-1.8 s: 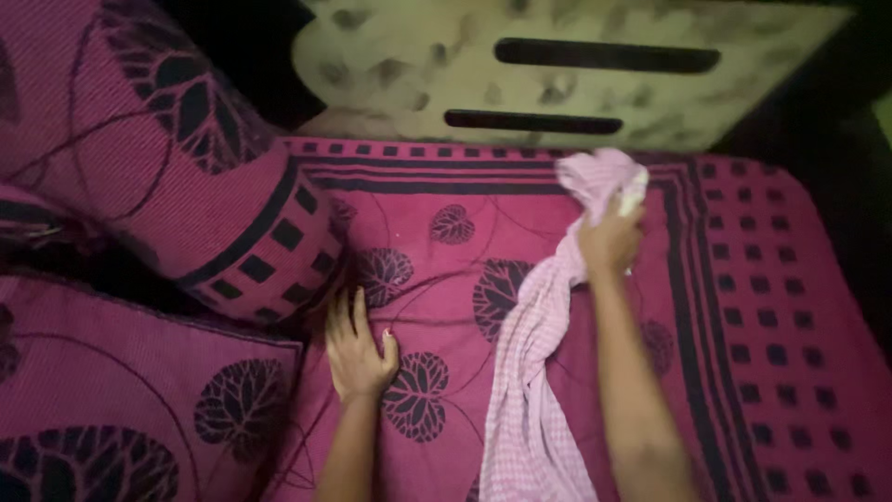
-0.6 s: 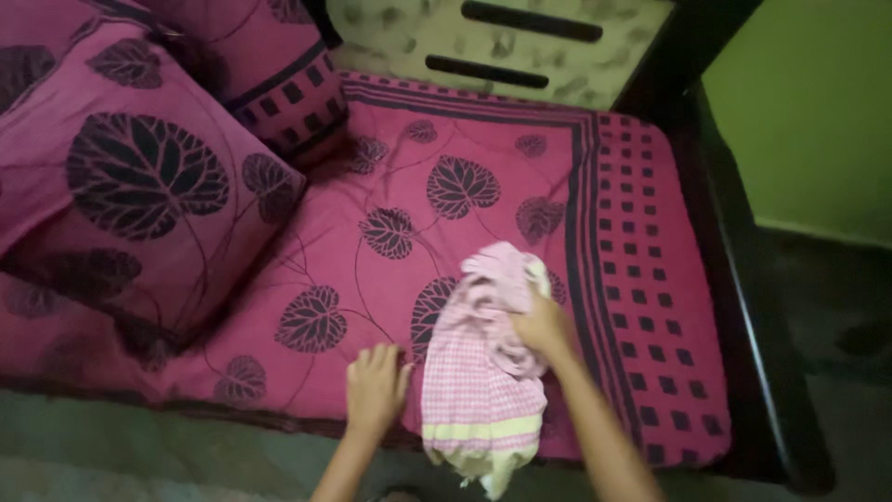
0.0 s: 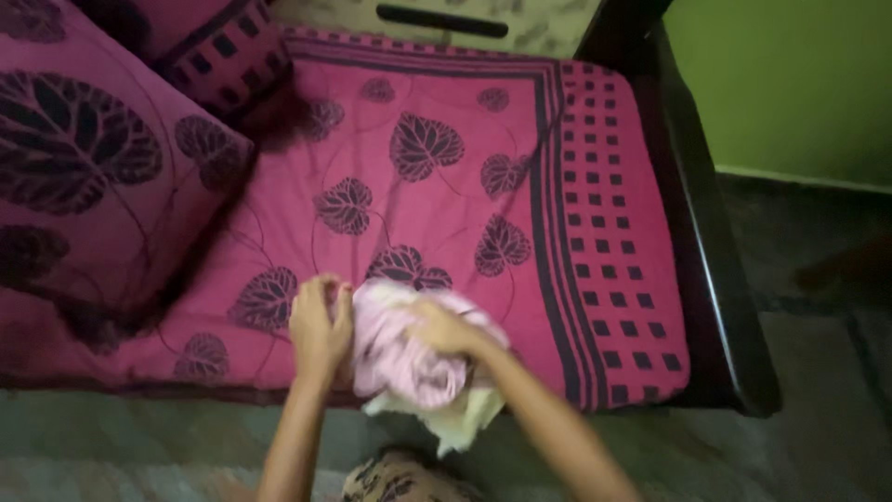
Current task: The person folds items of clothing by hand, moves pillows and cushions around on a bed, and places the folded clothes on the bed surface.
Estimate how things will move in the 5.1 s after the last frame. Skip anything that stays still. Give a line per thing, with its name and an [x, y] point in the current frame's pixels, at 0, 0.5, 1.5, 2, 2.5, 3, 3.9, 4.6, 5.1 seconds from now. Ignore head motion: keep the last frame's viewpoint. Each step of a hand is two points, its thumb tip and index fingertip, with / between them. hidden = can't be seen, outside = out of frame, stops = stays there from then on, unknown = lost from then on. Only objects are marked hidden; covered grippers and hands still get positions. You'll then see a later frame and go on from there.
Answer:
pink checked towel with yellow fringed ends: [425, 363] [463, 317] [493, 291] [485, 244] [501, 204] [503, 268] [624, 325] [604, 347] [480, 223]
left hand: [351, 298]/[341, 298] [428, 268]/[411, 237] [453, 246]/[439, 219] [425, 271]/[408, 239] [442, 267]/[407, 232] [480, 266]/[470, 242] [602, 300]/[575, 277] [547, 324]/[548, 300] [303, 307]/[269, 292]
right hand: [435, 305]/[425, 275] [472, 250]/[516, 218] [518, 220]/[524, 186] [524, 164]/[531, 128] [511, 174]/[528, 136] [521, 307]/[505, 271] [626, 335]/[628, 273] [624, 349]/[619, 294] [432, 259]/[449, 224]

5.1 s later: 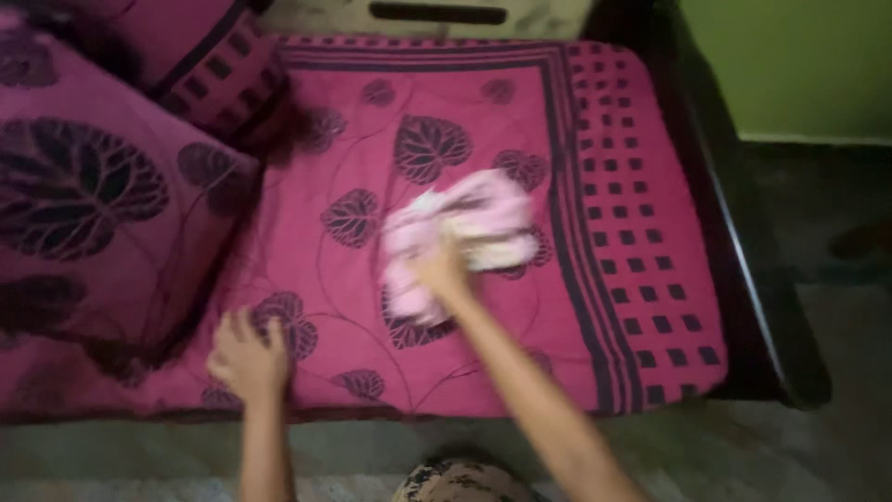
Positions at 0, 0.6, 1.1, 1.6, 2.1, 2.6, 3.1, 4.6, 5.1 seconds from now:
pink checked towel with yellow fringed ends: [460, 234] [424, 207] [384, 213] [294, 227] [306, 230] [370, 272] stops
pink leaf-print bolster: [202, 63] [202, 63] [202, 63] [202, 63] [202, 63] outside outside [552, 186] [600, 203]
left hand: [284, 324]/[250, 309] [301, 262]/[290, 243] [359, 271]/[330, 242] [349, 272]/[310, 246] [309, 260]/[270, 236] [313, 229]/[287, 203] [298, 231]/[267, 211] [504, 242]/[477, 202] [517, 285]/[496, 221]
right hand: [413, 272]/[430, 236] [428, 176]/[450, 163] [428, 178]/[434, 156] [302, 223]/[281, 202] [308, 228]/[298, 195] [119, 14]/[172, 10] [116, 7]/[146, 29] [667, 272]/[687, 272] [590, 267]/[622, 246]

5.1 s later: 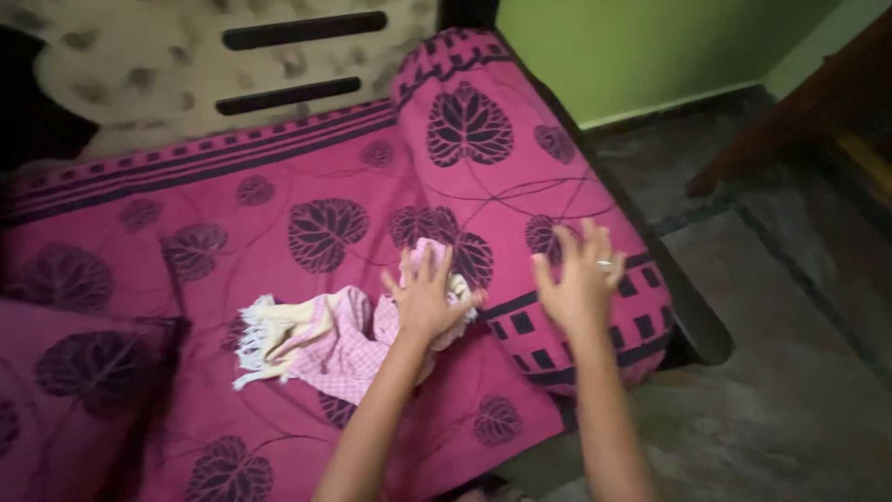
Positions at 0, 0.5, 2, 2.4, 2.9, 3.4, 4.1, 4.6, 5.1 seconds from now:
pink checked towel with yellow fringed ends: [348, 339] [321, 319] [129, 281] [299, 317] [299, 302] [299, 302] [299, 302] [303, 333] [229, 286]
pink leaf-print square cushion: [70, 404] [70, 404] [70, 404] [70, 404] outside [89, 73] [212, 83] [121, 120] [121, 120]
left hand: [478, 299]/[440, 244] [292, 324]/[233, 313] [235, 350]/[207, 327] [188, 361]/[178, 345] outside [71, 121]/outside [268, 187]/[241, 137] [54, 353]/[37, 337] [55, 402]/[24, 406]
right hand: [540, 263]/[562, 236] [312, 377]/[319, 298] [185, 279]/[170, 255] [344, 346]/[321, 335] [72, 290]/[94, 263] [321, 89]/[342, 63] [309, 147]/[329, 90] [287, 318]/[289, 272] [233, 217]/[228, 184]

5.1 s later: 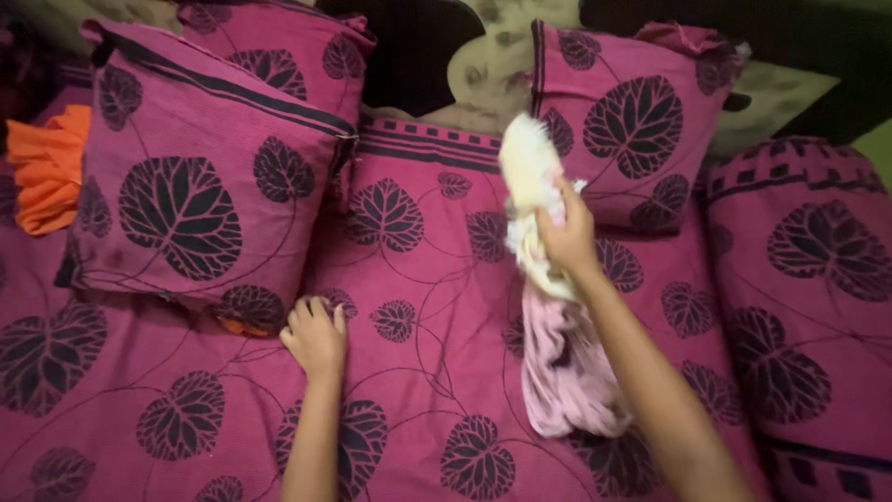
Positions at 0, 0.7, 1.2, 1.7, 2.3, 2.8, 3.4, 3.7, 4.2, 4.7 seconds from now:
pink checked towel with yellow fringed ends: [551, 293] [496, 243] [467, 245] [456, 309] [524, 258] [517, 324] [598, 337] [589, 340] [621, 334] [376, 426]
left hand: [341, 307]/[323, 299] [401, 290]/[387, 278] [425, 283]/[388, 255] [411, 301]/[370, 276] [483, 331]/[453, 302] [441, 380]/[414, 344] [450, 414]/[427, 372] [444, 432]/[421, 390] [460, 433]/[434, 390] [376, 484]/[340, 453]
right hand: [538, 219]/[547, 187] [499, 197]/[504, 178] [451, 194]/[448, 179] [424, 290]/[412, 281] [518, 290]/[538, 243] [550, 342]/[564, 308] [561, 401]/[616, 383] [547, 412]/[596, 391] [573, 394]/[642, 374] [456, 495]/[438, 442]

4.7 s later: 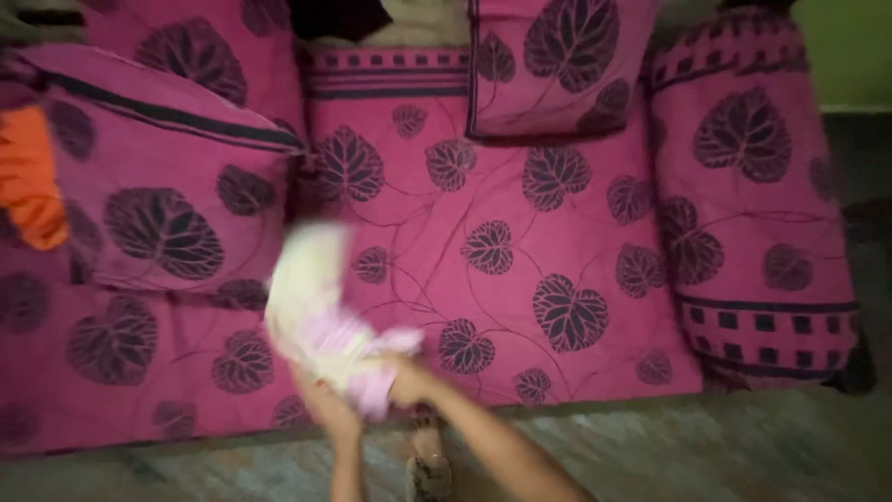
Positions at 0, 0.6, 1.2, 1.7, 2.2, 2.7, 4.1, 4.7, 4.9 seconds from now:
pink checked towel with yellow fringed ends: [328, 328] [608, 140] [566, 298] [506, 255] [506, 255] [506, 255] [381, 279] [428, 229] [419, 227]
left hand: [335, 369]/[303, 352] [580, 339]/[545, 297] [490, 327]/[471, 310] [427, 319]/[411, 304] [431, 334]/[412, 310] [439, 330]/[422, 310] [302, 330]/[276, 318] [343, 312]/[328, 298] [350, 310]/[330, 293]
right hand: [405, 366]/[387, 331] [600, 282]/[609, 243] [590, 326]/[599, 293] [509, 281]/[538, 254] [504, 278]/[530, 253] [523, 292]/[552, 268] [341, 329]/[342, 300] [420, 253]/[451, 215] [394, 255]/[434, 212]

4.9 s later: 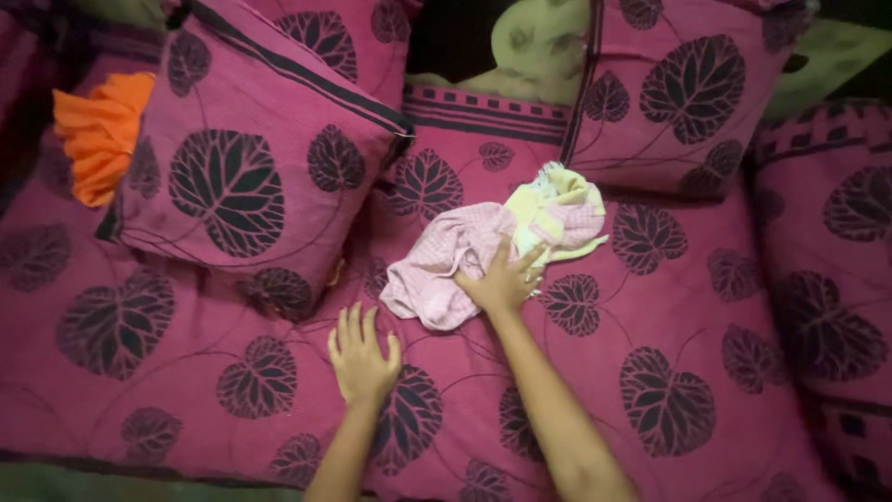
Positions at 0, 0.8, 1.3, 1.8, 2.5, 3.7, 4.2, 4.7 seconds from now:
pink checked towel with yellow fringed ends: [488, 248] [507, 316] [492, 317] [337, 469] [474, 304] [471, 319] [453, 360] [738, 378]
left hand: [391, 334]/[370, 308] [407, 344]/[393, 321] [263, 362]/[251, 365] [192, 380]/[194, 369] [566, 428]/[562, 373] [431, 380]/[394, 339] [383, 353]/[408, 337] [401, 414]/[365, 372]
right hand: [454, 276]/[510, 231] [505, 365]/[520, 325] [467, 341]/[497, 306] [352, 423]/[358, 365] [525, 352]/[560, 329] [472, 350]/[484, 312] [407, 442]/[421, 363] [692, 384]/[738, 373]

